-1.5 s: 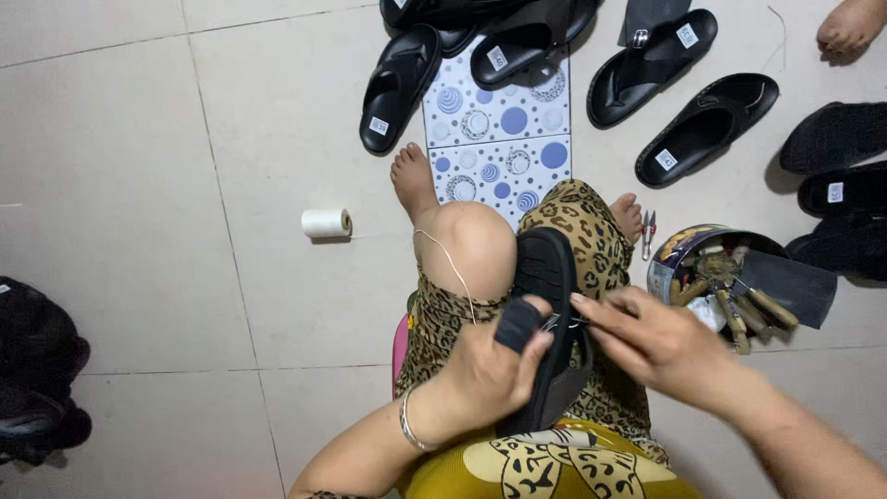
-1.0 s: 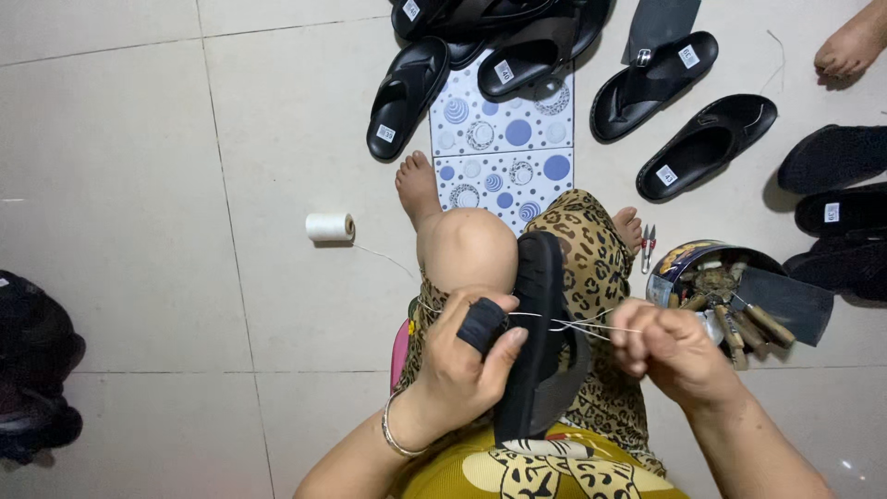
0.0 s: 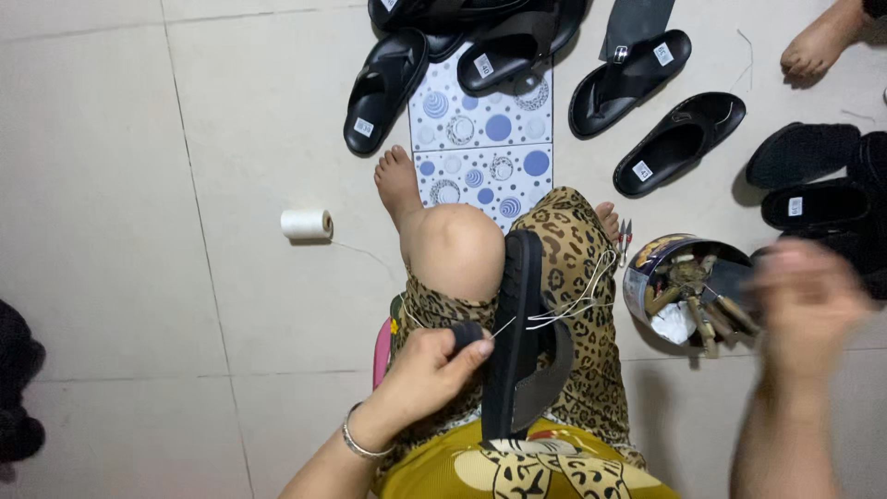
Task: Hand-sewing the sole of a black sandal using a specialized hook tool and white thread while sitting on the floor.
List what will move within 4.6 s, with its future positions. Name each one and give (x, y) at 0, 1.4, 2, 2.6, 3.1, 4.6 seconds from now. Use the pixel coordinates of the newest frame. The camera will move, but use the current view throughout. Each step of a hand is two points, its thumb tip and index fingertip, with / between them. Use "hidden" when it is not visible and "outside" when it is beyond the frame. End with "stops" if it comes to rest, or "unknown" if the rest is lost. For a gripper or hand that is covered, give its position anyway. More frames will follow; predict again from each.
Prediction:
hook awl with wooden handle: (783, 284) (633, 269) (577, 318) (573, 308) (599, 324) hidden
white sewing thread: (554, 316) (526, 308) (532, 318) (527, 306) (546, 321) (549, 322)
left hand: (486, 349)/(472, 362) (368, 146)/(378, 171) (519, 348)/(523, 248) (520, 356)/(513, 340) (527, 316)/(531, 281) (494, 361)/(450, 386)
right hand: (787, 265)/(781, 252) (632, 263)/(630, 273) (582, 341)/(540, 311) (563, 327)/(564, 295) (620, 351)/(594, 311) unknown

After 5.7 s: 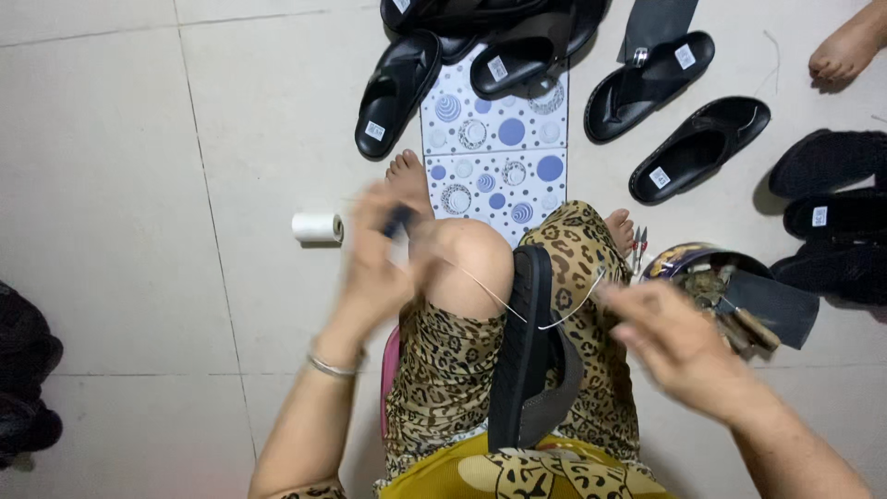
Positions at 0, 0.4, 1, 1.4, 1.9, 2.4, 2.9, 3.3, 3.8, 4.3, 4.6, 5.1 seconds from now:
hook awl with wooden handle: (626, 297) (588, 320) (588, 315) (577, 313) (585, 322) (661, 347) (632, 356) (592, 337) (797, 262) (577, 324) (747, 243) (598, 311)
white sewing thread: (539, 326) (547, 327) (547, 327) (529, 315) (551, 325) (551, 322) (546, 326) (553, 330) (568, 325) (516, 293) (543, 317) (548, 316)
left hand: (425, 247)/(413, 199) (533, 349)/(535, 255) (541, 349)/(537, 256) (527, 337)/(513, 298) (546, 345)/(552, 317) (468, 311)/(453, 309) (504, 354)/(482, 358) (512, 341)/(519, 317) (516, 350)/(538, 354) (462, 89)/(482, 99) (335, 177)/(343, 191) (530, 350)/(534, 247)
right hand: (629, 326)/(612, 279) (594, 345)/(557, 314) (595, 345)/(556, 310) (563, 330)/(561, 296) (577, 341)/(575, 300) (660, 369)/(658, 354) (598, 358)/(584, 344) (594, 344)/(574, 327) (775, 257)/(804, 224) (592, 316)/(580, 340) (712, 237)/(730, 206) (593, 336)/(565, 303)

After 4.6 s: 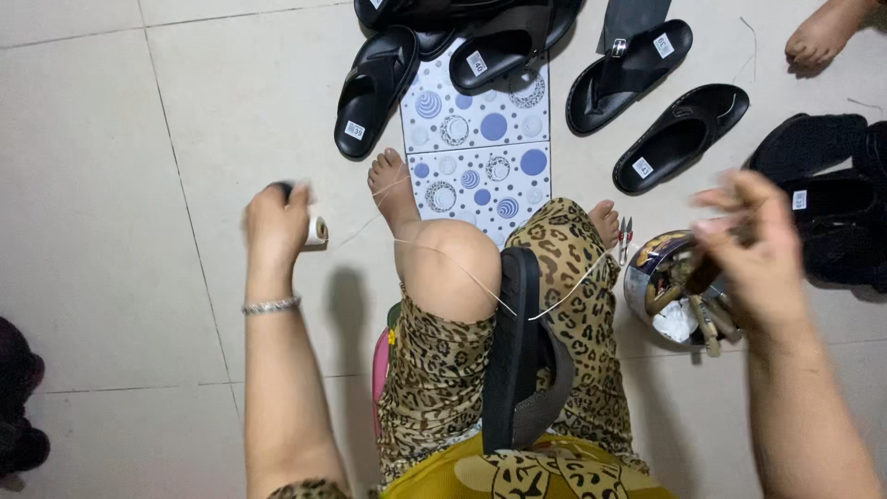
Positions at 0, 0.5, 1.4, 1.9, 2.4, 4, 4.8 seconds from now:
black thong sandal with grey strap: (520, 352) (516, 352) (517, 351) (519, 352) (532, 352) (528, 334) (512, 344)
hook awl with wooden handle: (728, 236) (584, 309) (577, 308) (559, 308) (579, 319) hidden (542, 348)
white sewing thread: (529, 317) (534, 317) (534, 317) (517, 312) (542, 326) (561, 279) (455, 315)
left hand: (315, 182)/(324, 195) (517, 352)/(518, 248) (530, 350)/(525, 252) (512, 335)/(502, 278) (540, 339)/(535, 325) (534, 349)/(503, 304) (379, 188)/(420, 187)
right hand: (694, 231)/(711, 199) (580, 334)/(551, 302) (591, 327)/(547, 302) (555, 315)/(547, 295) (571, 330)/(566, 294) outside (567, 323)/(551, 361)

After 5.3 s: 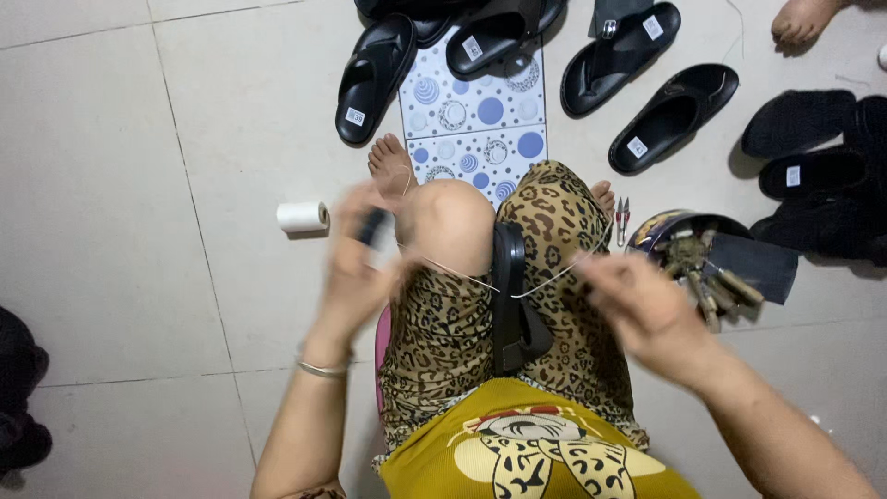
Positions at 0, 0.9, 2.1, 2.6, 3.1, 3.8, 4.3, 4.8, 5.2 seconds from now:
black thong sandal with grey strap: (514, 299) (520, 302) (516, 295) (516, 295) (516, 295) (516, 295) (516, 295) (511, 287) (530, 284)
hook awl with wooden handle: (599, 274) (560, 288) (621, 280) (560, 311) (563, 301) (568, 286) (573, 289) (549, 268) (565, 275)
white sewing thread: (514, 295) (506, 293) (538, 284) (504, 290) (549, 284) (474, 264) (515, 285) (506, 268) (524, 294)
left hand: (422, 252)/(394, 210) (500, 300)/(491, 288) (541, 333)/(531, 342) (516, 377)/(525, 374) (498, 343)/(492, 357) (374, 131)/(397, 145) (440, 249)/(429, 205) (525, 299)/(514, 224) (519, 337)/(516, 324)
right hand: (604, 298)/(584, 254) (551, 297)/(546, 257) (603, 307)/(588, 277) (528, 315)/(515, 297) (883, 199)/(885, 186) (567, 283)/(564, 306) (575, 305)/(546, 277) (551, 282)/(535, 279) (559, 291)/(562, 267)

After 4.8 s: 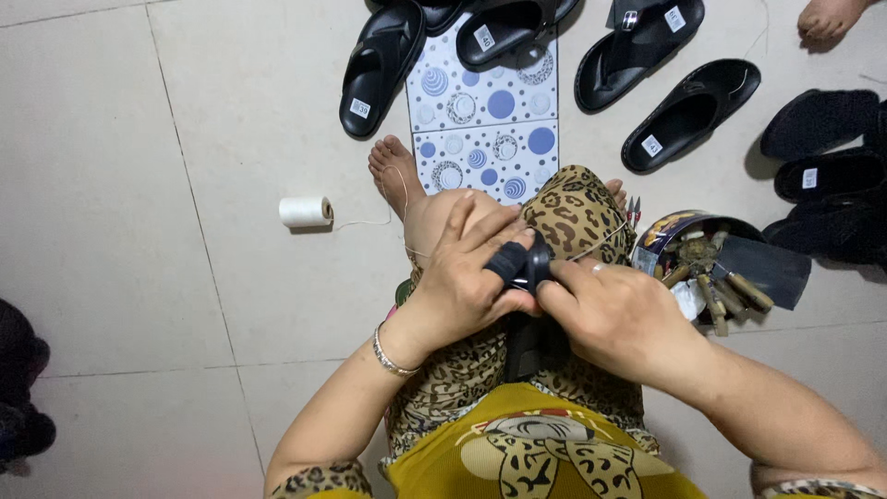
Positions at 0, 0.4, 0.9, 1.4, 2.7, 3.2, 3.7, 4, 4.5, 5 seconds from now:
black thong sandal with grey strap: (528, 305) (546, 298) (546, 310) (533, 307) (533, 307) (533, 307) (528, 310) (528, 309) (534, 308) (555, 302)
hook awl with wooden handle: (565, 281) (581, 288) (617, 299) (637, 307) (585, 311) (690, 225) (607, 288) (601, 286) (578, 278) (604, 286)
white sewing thread: (521, 283) (544, 315) (570, 304) (559, 293) (550, 298) (544, 290) (545, 294) (545, 294) (529, 288) (567, 288)
left hand: (542, 315)/(530, 236) (537, 360)/(534, 345) (548, 297)/(541, 253) (557, 332)/(543, 358) (570, 163)/(572, 153) (343, 145)/(349, 145) (531, 304)/(518, 247) (538, 308)/(531, 249) (523, 303)/(513, 271) (553, 292)/(558, 250)
right hand: (567, 296)/(550, 293) (575, 305)/(578, 279) (630, 323)/(600, 294) (627, 319)/(614, 324) (576, 324)/(572, 308) (666, 223)/(673, 203) (604, 308)/(572, 284) (611, 311)/(563, 283) (572, 289)/(570, 270) (606, 308)/(585, 274)

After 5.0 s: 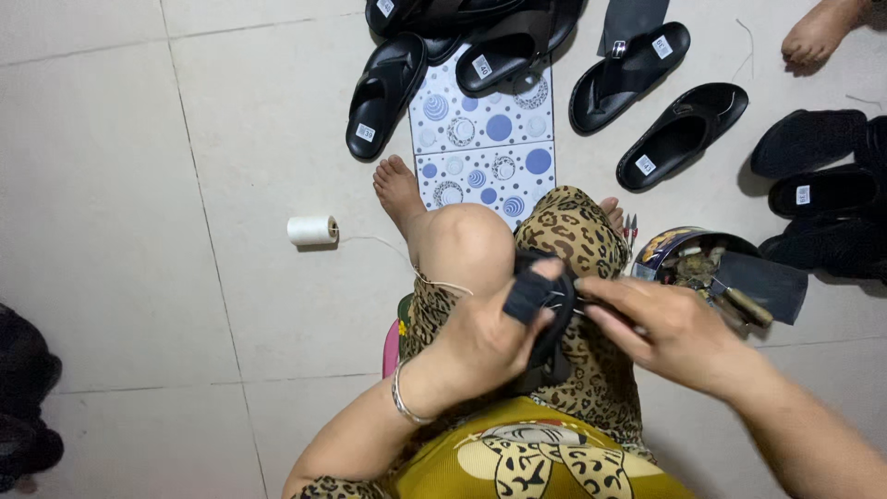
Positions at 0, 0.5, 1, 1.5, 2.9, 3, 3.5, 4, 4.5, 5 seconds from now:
black thong sandal with grey strap: (546, 316) (530, 324) (533, 325) (524, 324) (524, 324) (524, 324) (511, 324) (518, 321) (528, 316) (540, 319)
hook awl with wooden handle: (593, 301) (670, 309) (602, 354) hidden (722, 319) (758, 324) (678, 317) (577, 350) (560, 335) (579, 343)
white sewing thread: (554, 302) (567, 306) (555, 308) (586, 294) (574, 291) (563, 294) (531, 353) (531, 353) (521, 334) (535, 344)
left hand: (542, 306)/(545, 266) (520, 316)/(518, 296) (523, 326)/(518, 288) (496, 356)/(445, 371) (560, 284)/(523, 300) (506, 285)/(492, 309) (527, 376)/(513, 311) (517, 367)/(515, 289) (523, 347)/(511, 302) (526, 352)/(517, 321)
right hand: (596, 322)/(575, 289) (666, 321)/(648, 335) (591, 373)/(575, 369) outside (729, 301)/(712, 307) (776, 305)/(754, 310) (680, 324)/(674, 292) (593, 365)/(544, 343) (554, 344)/(550, 337) (568, 355)/(577, 338)

